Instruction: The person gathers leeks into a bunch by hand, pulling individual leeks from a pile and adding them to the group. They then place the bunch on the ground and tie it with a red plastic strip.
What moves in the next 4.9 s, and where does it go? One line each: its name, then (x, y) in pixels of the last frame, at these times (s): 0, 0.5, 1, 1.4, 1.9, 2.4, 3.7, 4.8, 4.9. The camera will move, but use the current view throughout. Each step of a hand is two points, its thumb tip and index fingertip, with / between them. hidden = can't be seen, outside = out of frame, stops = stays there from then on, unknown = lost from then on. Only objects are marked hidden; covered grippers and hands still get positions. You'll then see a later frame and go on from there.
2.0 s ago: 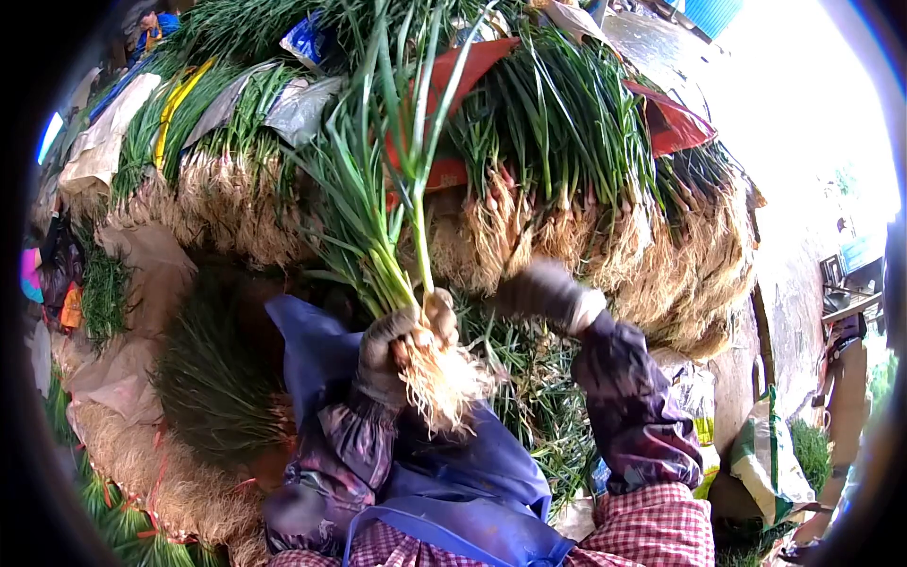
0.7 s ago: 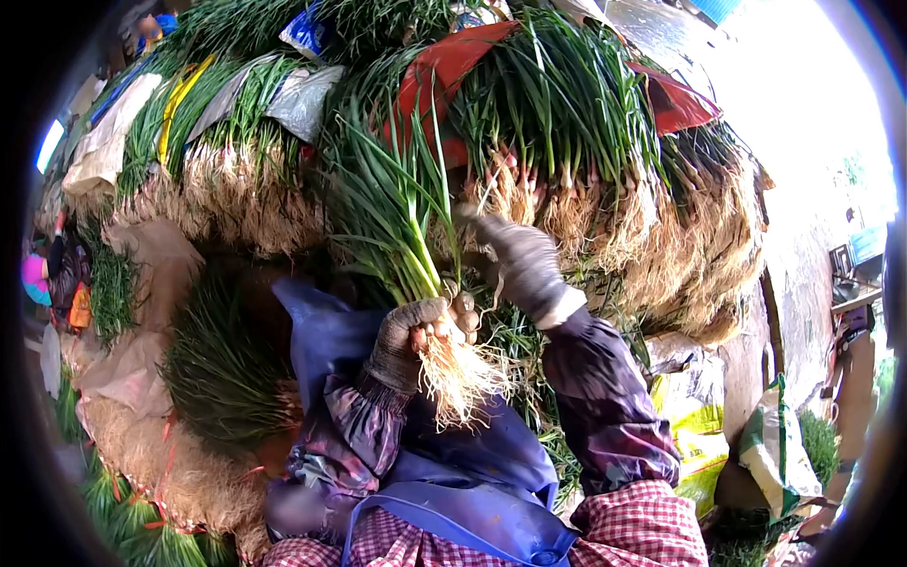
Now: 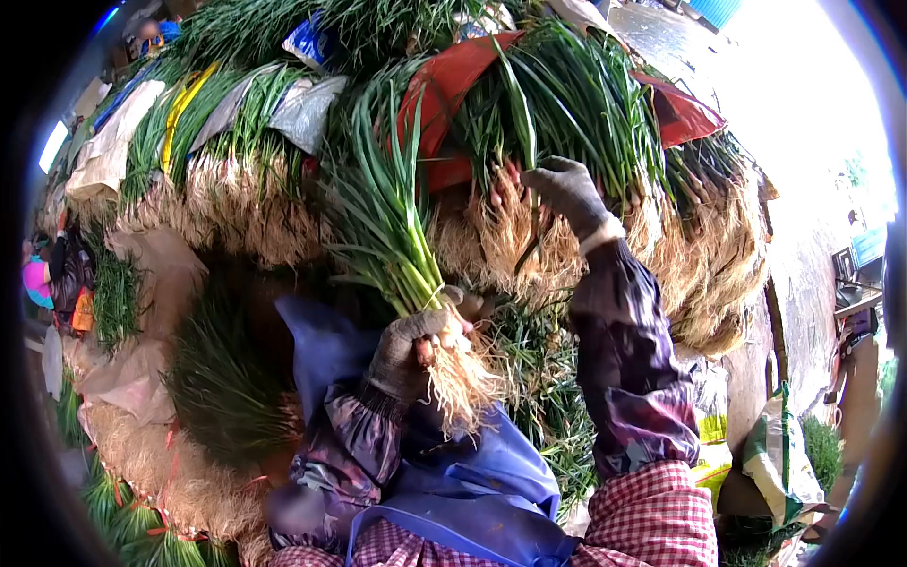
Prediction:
bunch of leeks: (408, 276) (398, 284) (400, 287) (409, 291) (414, 289) (419, 291) (416, 276) (359, 297) (324, 298)
single leek: (530, 149) (425, 252) (436, 265) (474, 265) (445, 274) hidden hidden hidden hidden
left hand: (443, 317)/(462, 300) (414, 320)/(436, 305) (423, 324)/(448, 316) (438, 323)/(452, 326) (445, 320)/(458, 314) (442, 331)/(467, 317) (425, 311)/(453, 282) (362, 326)/(391, 327) (327, 336)/(354, 329)
right hand: (519, 176)/(526, 176) (480, 341)/(454, 310) (472, 338)/(464, 325) (487, 323)/(503, 322) (496, 333)/(496, 309) (535, 271)/(533, 269) (529, 312)/(530, 298) (500, 324)/(495, 284) (422, 324)/(424, 274)

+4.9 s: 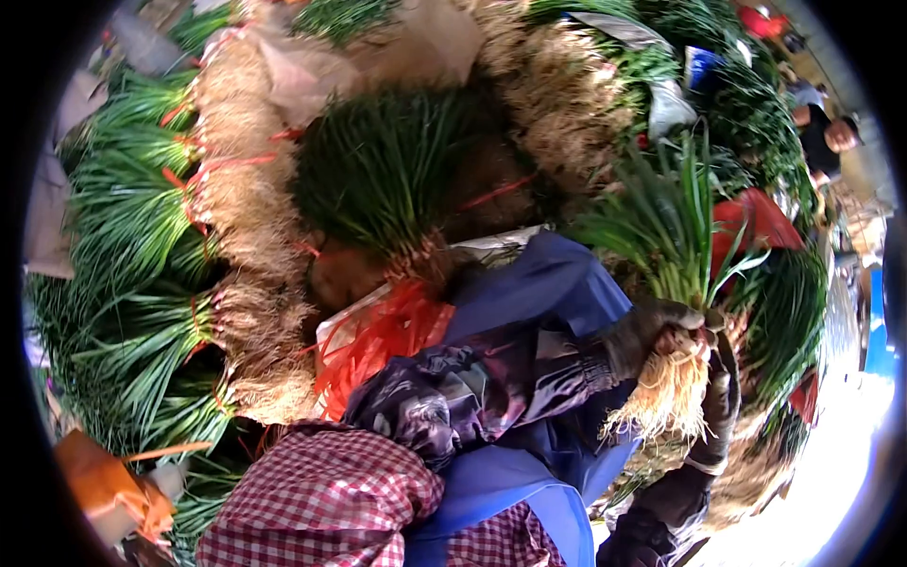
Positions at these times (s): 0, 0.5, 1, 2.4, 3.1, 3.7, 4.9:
bunch of leeks: (676, 276) (493, 88) (396, 212) (401, 209) (395, 219) (395, 219) (457, 150)
red plastic strip: (496, 191) (496, 191) (496, 191) (496, 191) (474, 204) (458, 203) (450, 179)
left hand: (690, 314)/(704, 331) (520, 104)/(531, 109) (411, 239)/(417, 249) (419, 235)/(367, 227) (340, 261)/(333, 252) (318, 244)/(320, 253) (453, 164)/(449, 168)
right hand: (724, 369)/(720, 337) (534, 161)/(513, 144) (418, 292)/(416, 282) (505, 281)/(506, 280) (490, 199)/(485, 193) (468, 192)/(466, 199) (460, 164)/(464, 163)

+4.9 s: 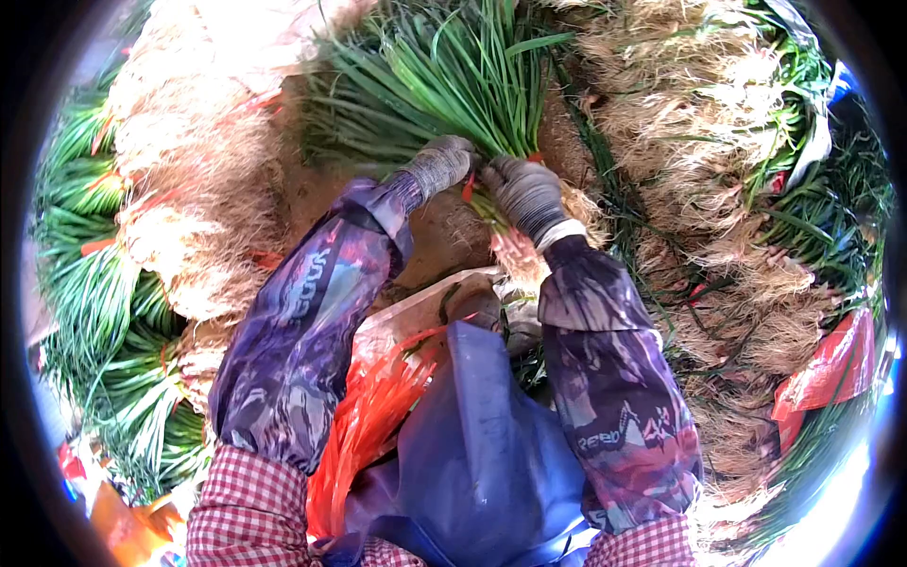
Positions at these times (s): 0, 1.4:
red plastic strip: (471, 181) (437, 188)
left hand: (476, 161)/(470, 163) (509, 184)/(504, 185)
right hand: (482, 174)/(492, 168) (447, 261)/(456, 239)

